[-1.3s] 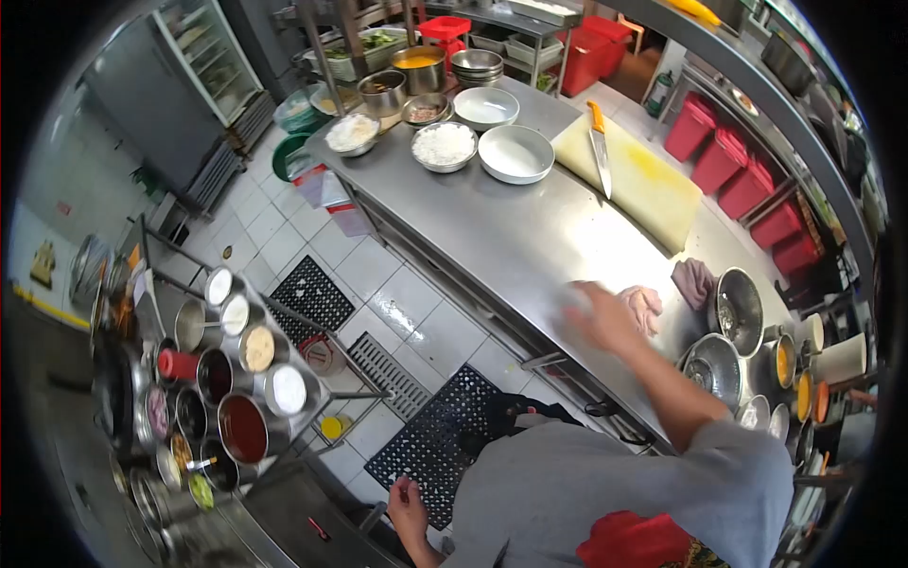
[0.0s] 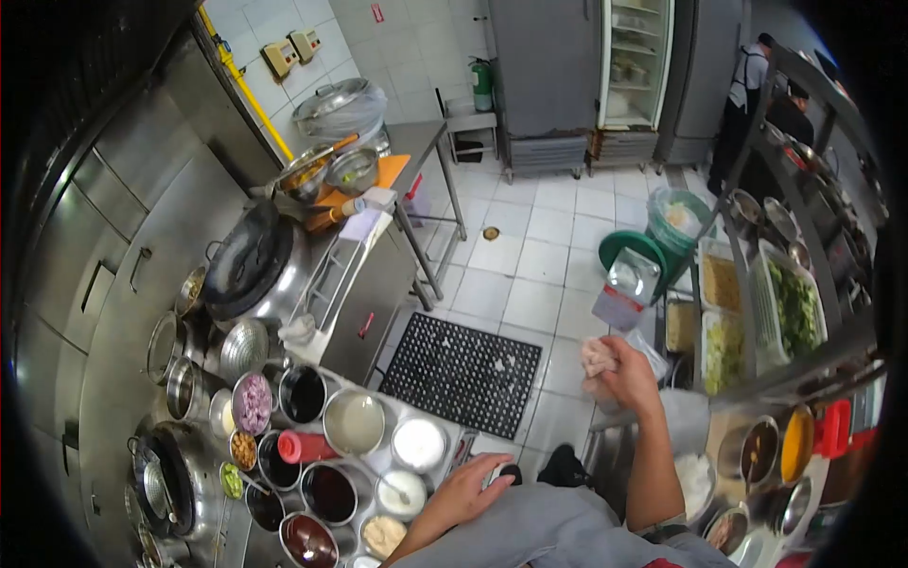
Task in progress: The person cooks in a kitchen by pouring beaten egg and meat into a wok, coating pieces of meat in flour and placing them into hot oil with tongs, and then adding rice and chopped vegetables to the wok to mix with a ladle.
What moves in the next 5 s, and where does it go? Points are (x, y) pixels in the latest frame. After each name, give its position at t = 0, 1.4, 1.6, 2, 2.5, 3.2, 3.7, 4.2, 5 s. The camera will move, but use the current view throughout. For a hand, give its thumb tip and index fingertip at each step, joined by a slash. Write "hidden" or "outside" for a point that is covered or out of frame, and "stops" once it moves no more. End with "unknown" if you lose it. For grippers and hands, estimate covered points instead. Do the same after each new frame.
pink cloth: (597, 362) (451, 107) (426, 103) (420, 141) (395, 150) (422, 114) (419, 118) (504, 137) (502, 190)
left hand: (510, 481)/(509, 458) (460, 137)/(453, 137) (460, 130)/(454, 129) (419, 143)/(403, 142) (393, 144)/(388, 147) (418, 106)/(414, 111) (423, 118)/(416, 122) (508, 135)/(507, 142) (503, 183)/(503, 198)
right hand: (603, 373)/(605, 343) (453, 121)/(448, 119) (429, 118)/(421, 114) (522, 141)/(522, 141) (481, 113)/(480, 115) (457, 116)/(458, 119) (457, 124)/(457, 124) (452, 144)/(450, 145) (448, 208)/(447, 212)

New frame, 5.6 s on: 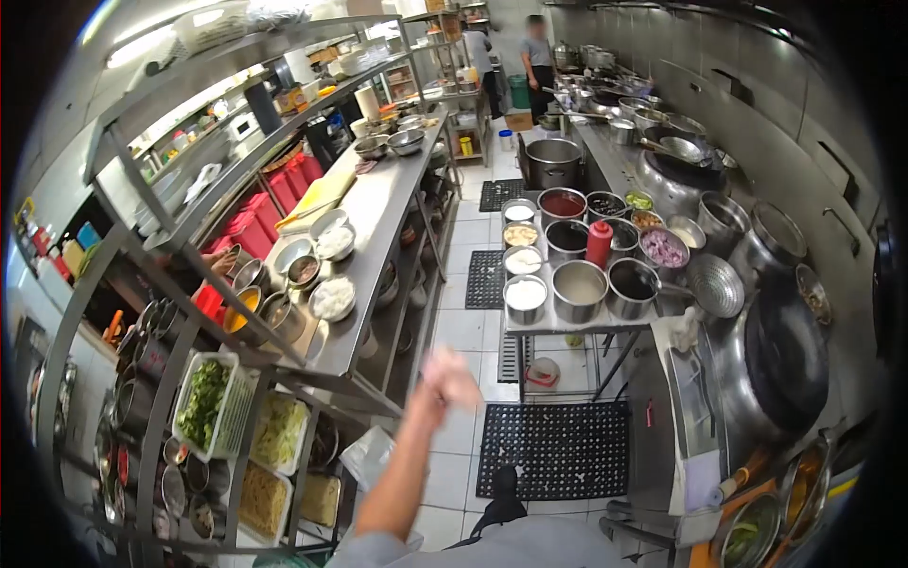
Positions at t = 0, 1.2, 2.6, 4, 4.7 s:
long steel ladle with wooden handle: hidden (818, 479) (821, 372) (808, 377) (817, 385)
left hand: (438, 370)/(443, 358) (599, 386)/(596, 384) (558, 411)/(547, 415) (570, 411)/(557, 417) (538, 422)/(526, 430)
right hand: (583, 492)/(584, 491) (787, 535)/(798, 534) (814, 395)/(814, 395) (788, 408)/(797, 403) (802, 425)/(809, 415)

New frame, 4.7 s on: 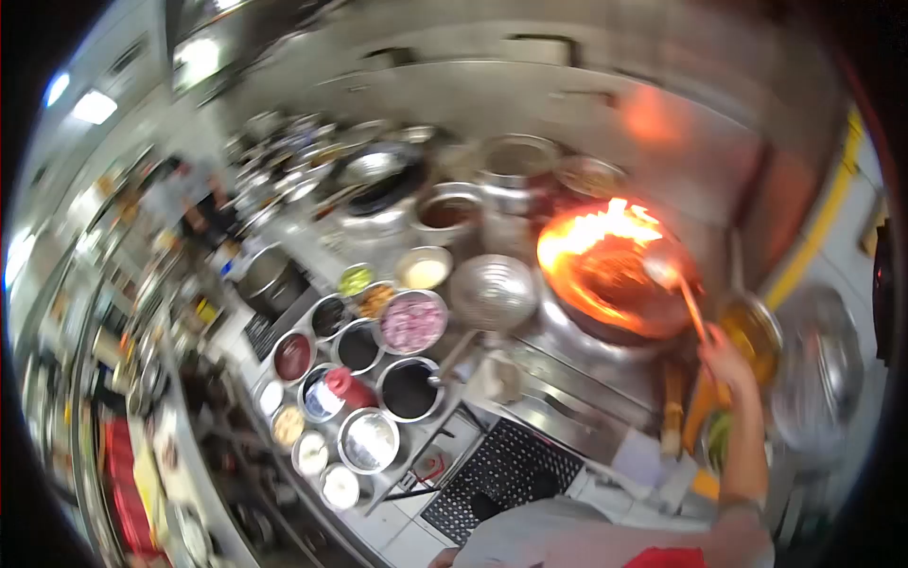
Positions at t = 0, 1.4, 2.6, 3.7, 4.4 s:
long steel ladle with wooden handle: (687, 298) (229, 443) (157, 559) outside outside
left hand: (463, 535)/(462, 544) outside outside outside outside
right hand: (701, 350)/(699, 327) (259, 465)/(243, 462) (171, 547)/(172, 549) outside outside

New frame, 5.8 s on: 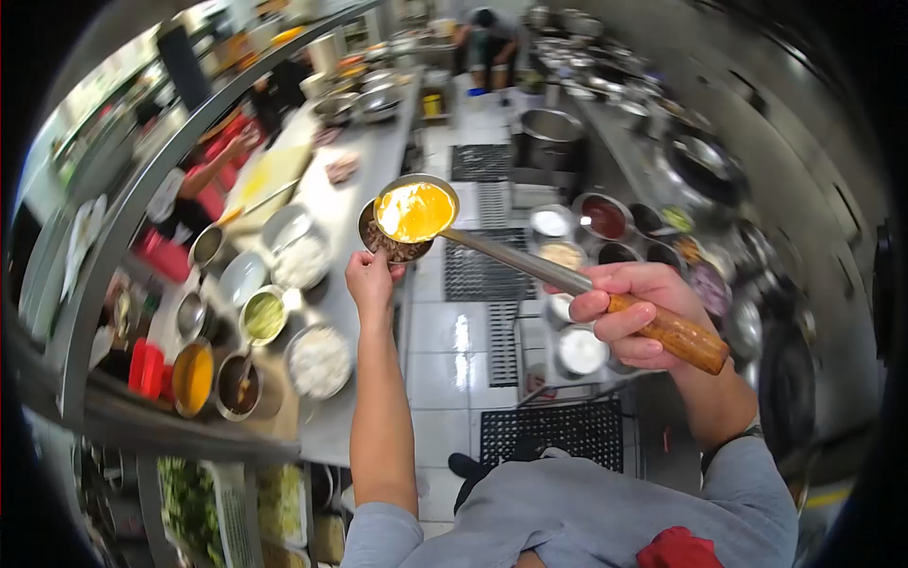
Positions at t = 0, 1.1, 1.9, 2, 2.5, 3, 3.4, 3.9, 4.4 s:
long steel ladle with wooden handle: (525, 264) (813, 418) (800, 421) (801, 426) (802, 416) (807, 419) (806, 428) stops
small steel meat bowl: (389, 236) (808, 340) (787, 335) (777, 344) (760, 353) (738, 353) (744, 362) (775, 351) (799, 349)
left hand: (381, 247)/(377, 261) (799, 338)/(795, 336) (774, 337)/(766, 342) (764, 348)/(756, 352) (744, 360)/(736, 362) (731, 367)/(728, 346) (735, 380)/(733, 354) (768, 366)/(768, 350) (792, 359)/(792, 348)
right hand: (608, 274)/(584, 287) (809, 445)/(808, 447) (792, 468)/(795, 458) (789, 469)/(793, 459) (791, 447)/(795, 436) (797, 456)/(797, 448) (792, 467)/(793, 457) stops

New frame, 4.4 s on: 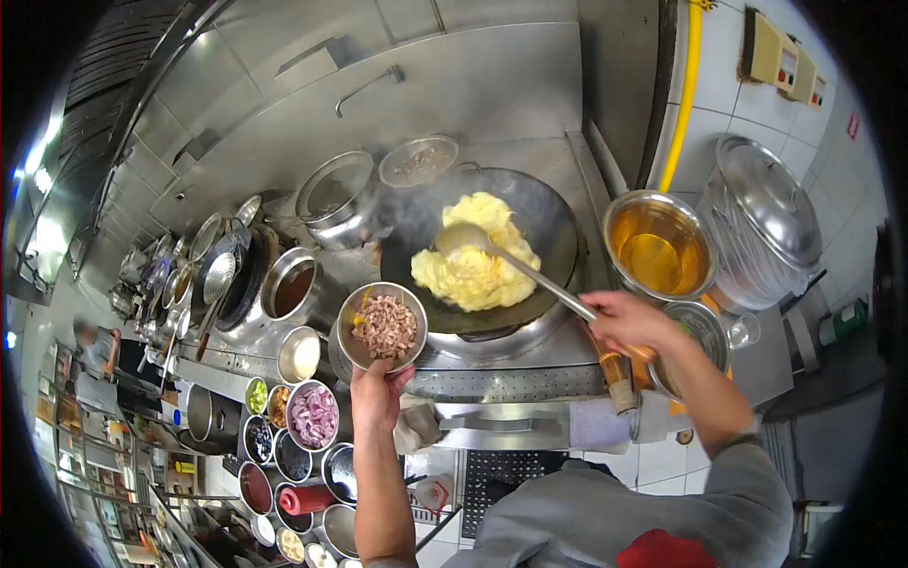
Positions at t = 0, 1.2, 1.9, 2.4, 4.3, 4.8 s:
long steel ladle with wooden handle: (536, 277) (539, 251) hidden hidden (561, 269) (561, 269)
small steel meat bowl: (382, 327) (381, 256) outside outside hidden hidden
fine mesh skimmer: hidden hidden hidden hidden (124, 343) (137, 309)
left hand: (388, 363)/(379, 340) (377, 283)/(362, 263) outside outside unknown
right hand: (594, 329)/(580, 300) (619, 300)/(597, 271) (345, 500)/(304, 479) (219, 566)/(198, 558) unknown

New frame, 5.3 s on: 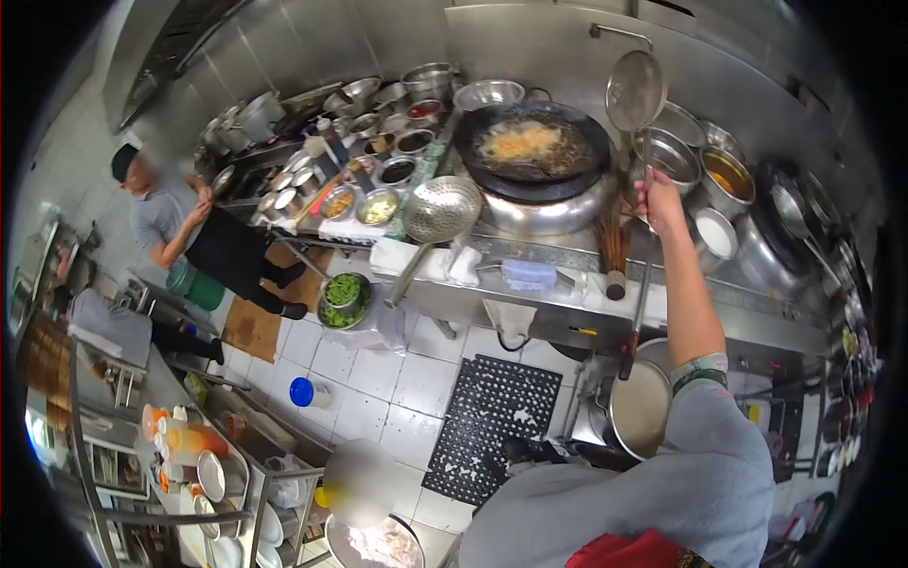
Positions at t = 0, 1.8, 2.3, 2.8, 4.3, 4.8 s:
fine mesh skimmer: (637, 102) (672, 160) (672, 160) (672, 160) hidden hidden

